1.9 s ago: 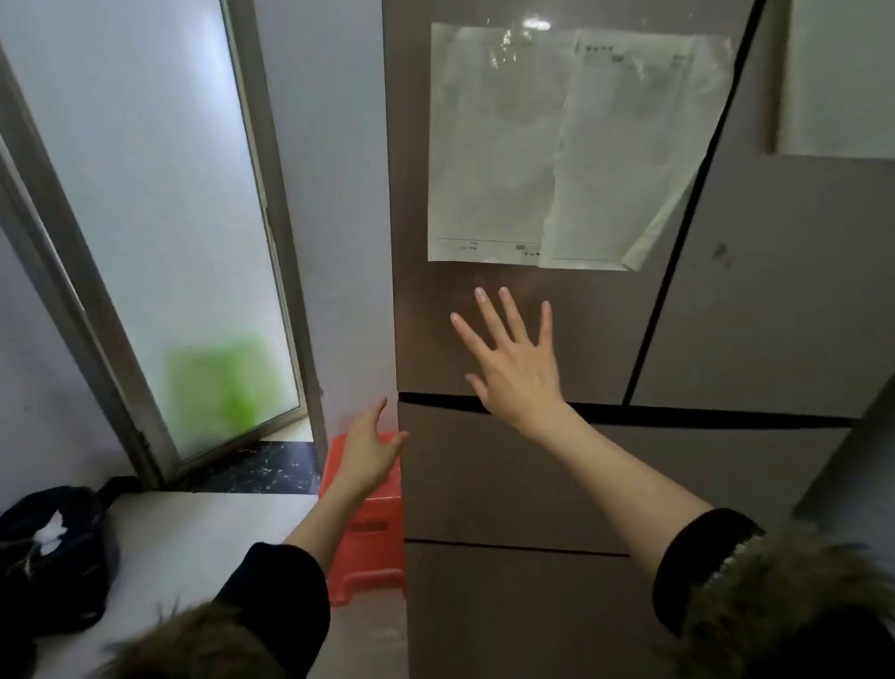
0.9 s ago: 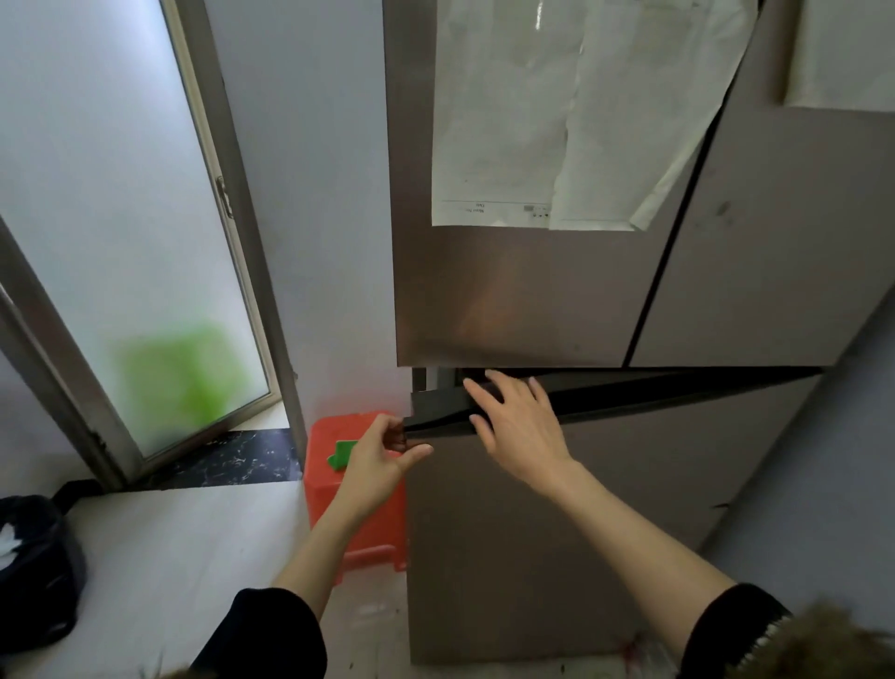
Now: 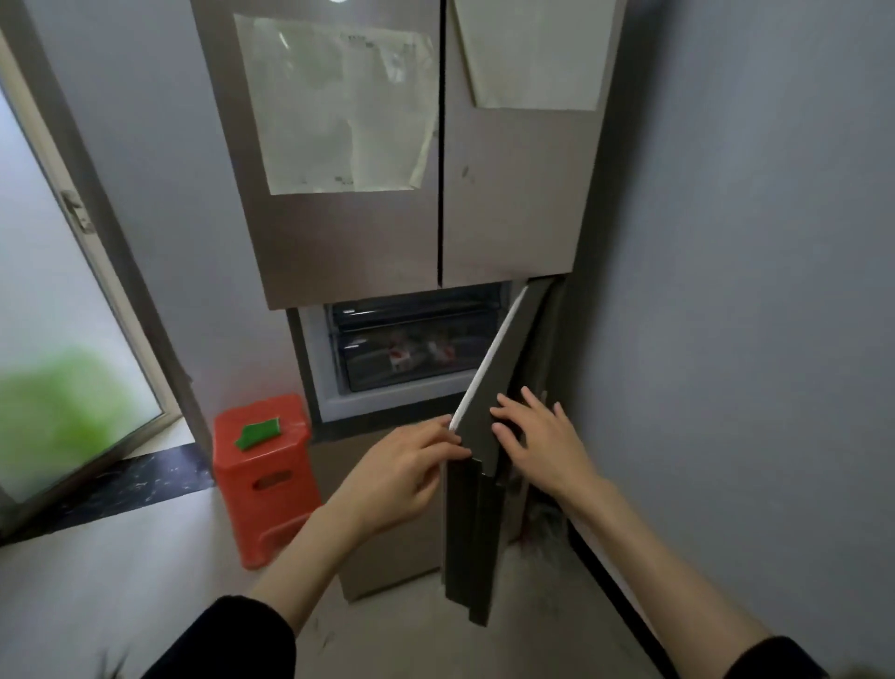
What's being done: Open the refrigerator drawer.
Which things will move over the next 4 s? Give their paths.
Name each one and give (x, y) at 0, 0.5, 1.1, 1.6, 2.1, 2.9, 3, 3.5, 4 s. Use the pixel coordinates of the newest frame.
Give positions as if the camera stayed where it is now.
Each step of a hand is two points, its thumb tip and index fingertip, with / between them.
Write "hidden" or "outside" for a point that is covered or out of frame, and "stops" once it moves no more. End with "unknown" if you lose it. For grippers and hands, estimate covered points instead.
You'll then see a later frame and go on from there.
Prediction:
brown refrigerator door with white lining: (496, 441) (613, 456) (683, 442) (650, 419) stops
clear plastic refrigerator drawer: (417, 353) (417, 353) (417, 353) (417, 353) (417, 353) (420, 355) (422, 355) (431, 366) (442, 382)
left hand: (440, 462)/(474, 445) (664, 525)/(696, 483) (639, 454)/(643, 407) (451, 408)/(442, 376) (371, 359)/(378, 362) (352, 342)/(370, 337) (352, 345)/(373, 336) (366, 363)/(382, 364) (371, 381)/(398, 380)
right hand: (493, 419)/(487, 400) (701, 461)/(677, 437) (704, 422)/(694, 385) (503, 383)/(498, 353) (475, 337)/(464, 351) (485, 322)/(463, 324) (487, 322)/(464, 324) (499, 339)/(483, 350) (510, 354)/(496, 367)

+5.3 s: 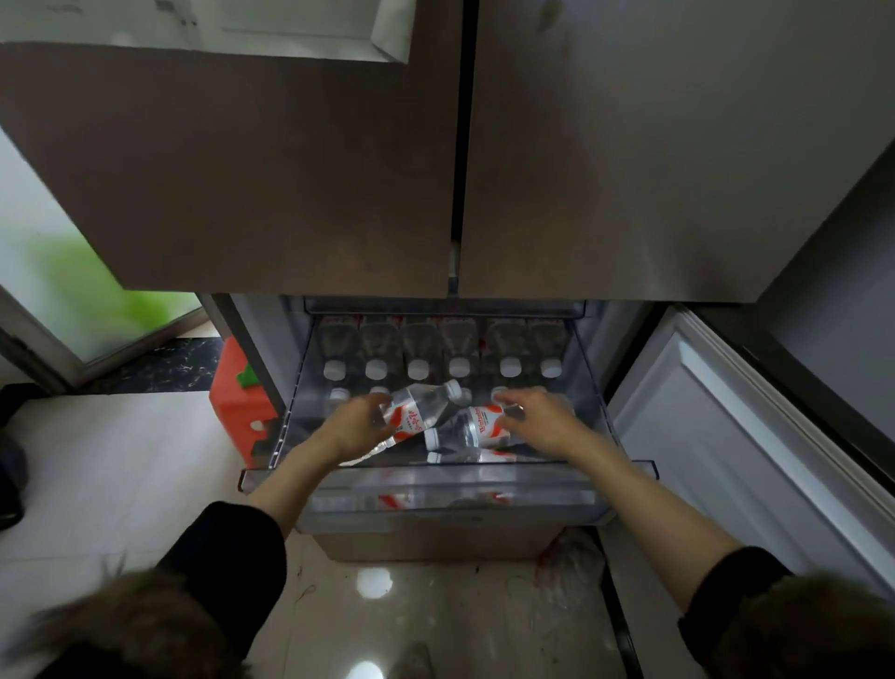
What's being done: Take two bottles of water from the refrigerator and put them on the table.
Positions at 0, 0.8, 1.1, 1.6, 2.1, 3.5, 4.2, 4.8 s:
water bottle with red label and white cap: (396, 420) (397, 402) (381, 386) (237, 388) hidden hidden hidden hidden
water bottle with red label and white cap: (496, 426) (493, 409) (488, 396) (429, 389) hidden hidden hidden hidden
left hand: (402, 425)/(394, 401) (403, 425)/(393, 382) (397, 411)/(381, 362) (309, 388)/(245, 309) unknown
right hand: (496, 414)/(492, 391) (480, 439)/(485, 396) (485, 425)/(484, 379) (411, 389)/(440, 313) outside unknown

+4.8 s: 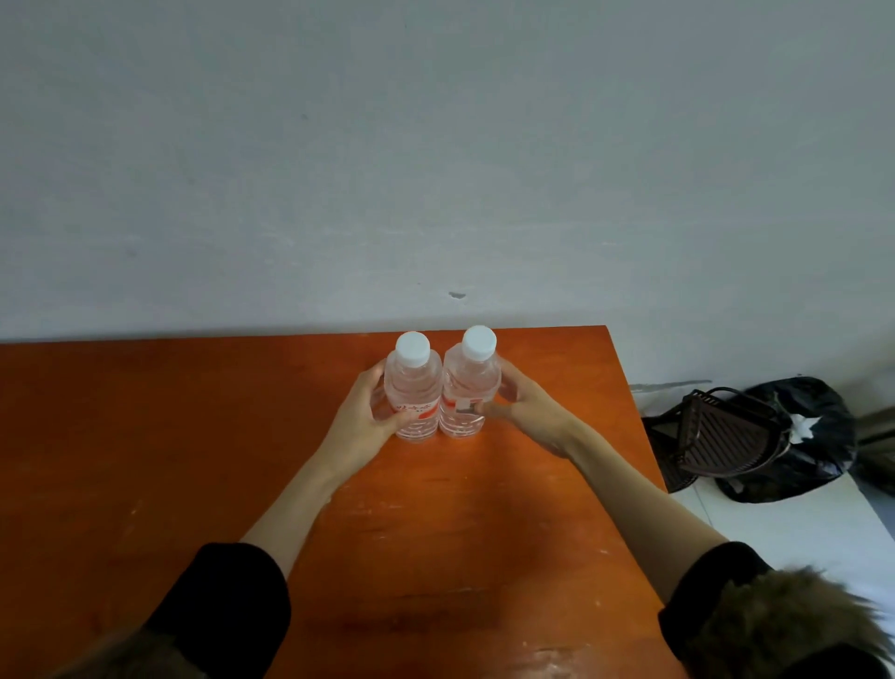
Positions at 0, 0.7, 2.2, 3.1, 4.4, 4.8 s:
left hand: (422, 411)/(399, 354) (832, 622)/(802, 464) unknown
right hand: (472, 413)/(471, 354) outside unknown

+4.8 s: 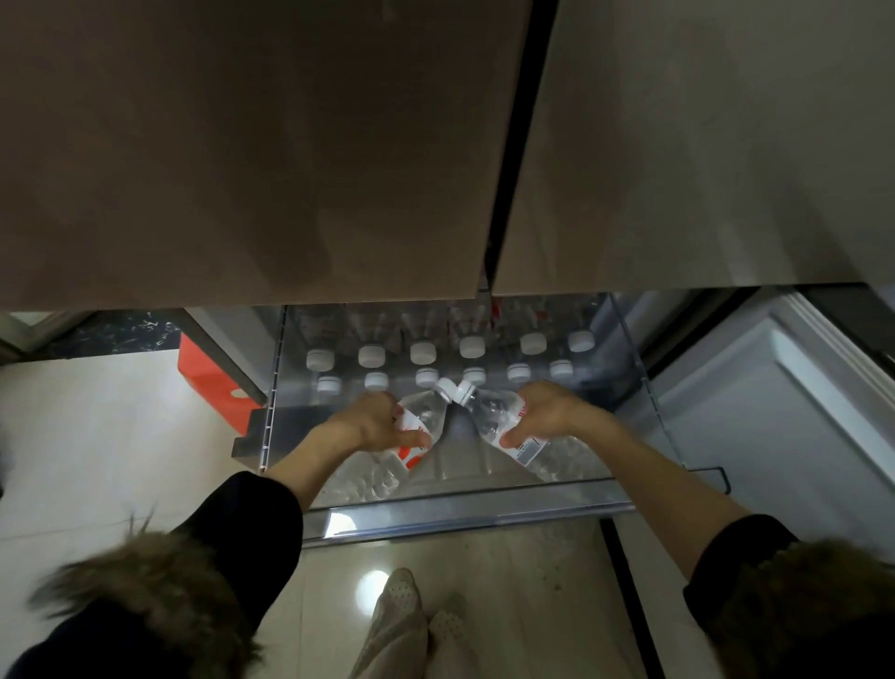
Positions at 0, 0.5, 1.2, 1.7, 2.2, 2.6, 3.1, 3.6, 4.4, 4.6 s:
water bottle with red label and white cap: (396, 448) (377, 426) outside hidden hidden hidden hidden hidden hidden hidden
water bottle with red label and white cap: (522, 433) (537, 411) (564, 648) hidden hidden hidden hidden hidden hidden hidden
left hand: (430, 438)/(400, 425) (402, 435)/(385, 410) (98, 639)/(7, 497) unknown
right hand: (501, 446)/(512, 419) (515, 425)/(531, 370) (487, 542)/(536, 372) unknown

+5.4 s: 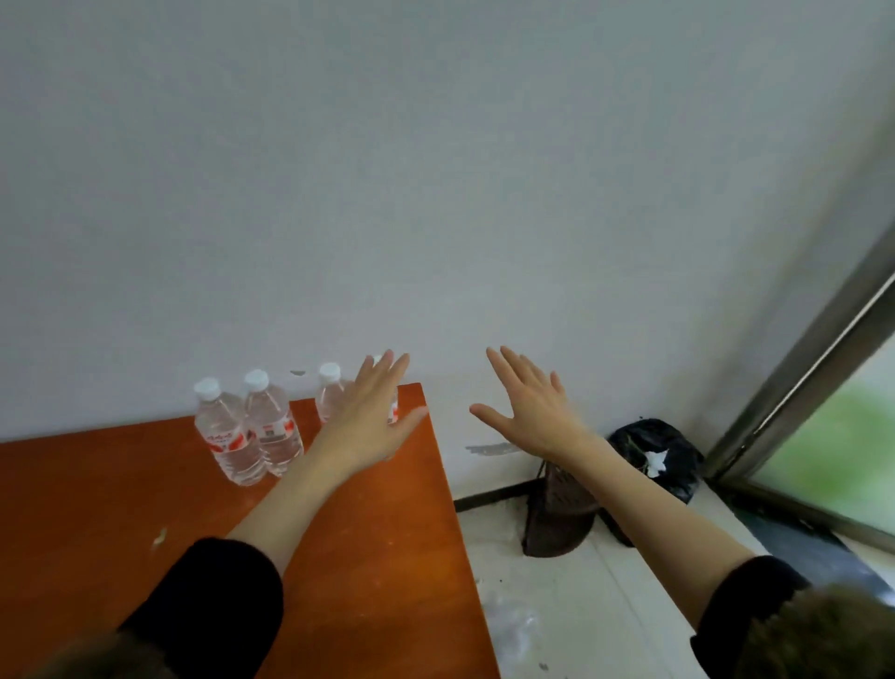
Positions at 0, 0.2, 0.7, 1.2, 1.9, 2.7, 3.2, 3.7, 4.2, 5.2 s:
left hand: (428, 401)/(409, 347) (508, 387)/(492, 308) outside unknown
right hand: (470, 399)/(490, 340) (572, 401)/(610, 317) outside unknown

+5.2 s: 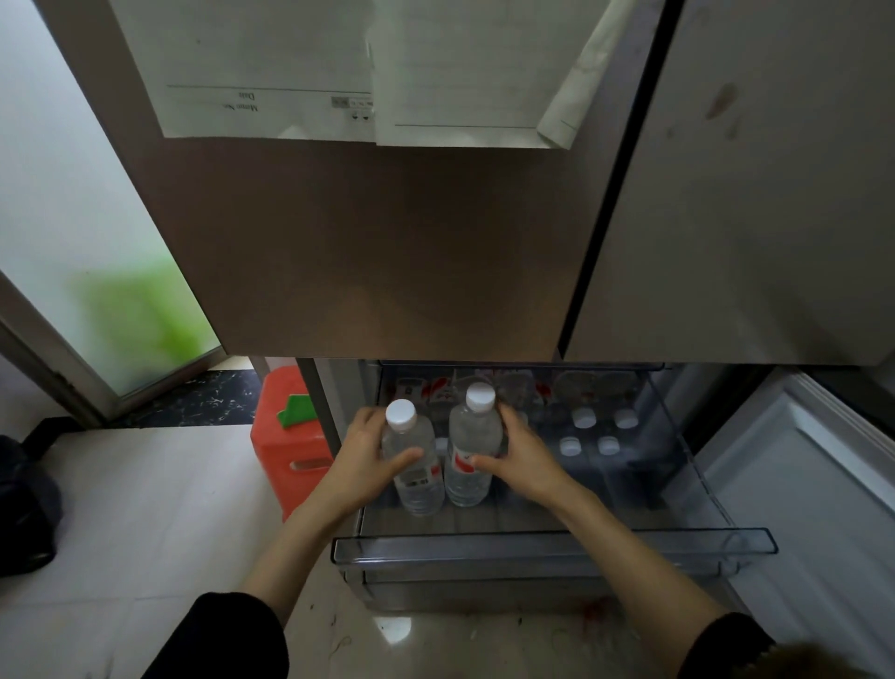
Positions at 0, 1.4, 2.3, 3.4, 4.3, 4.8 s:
water bottle with red label and white cap: (413, 459) (262, 490) hidden hidden hidden hidden
water bottle with red label and white cap: (473, 447) (410, 458) hidden hidden hidden hidden
left hand: (420, 448)/(402, 406) (201, 424)/(152, 351) unknown
right hand: (463, 459)/(475, 400) (366, 432)/(400, 352) unknown

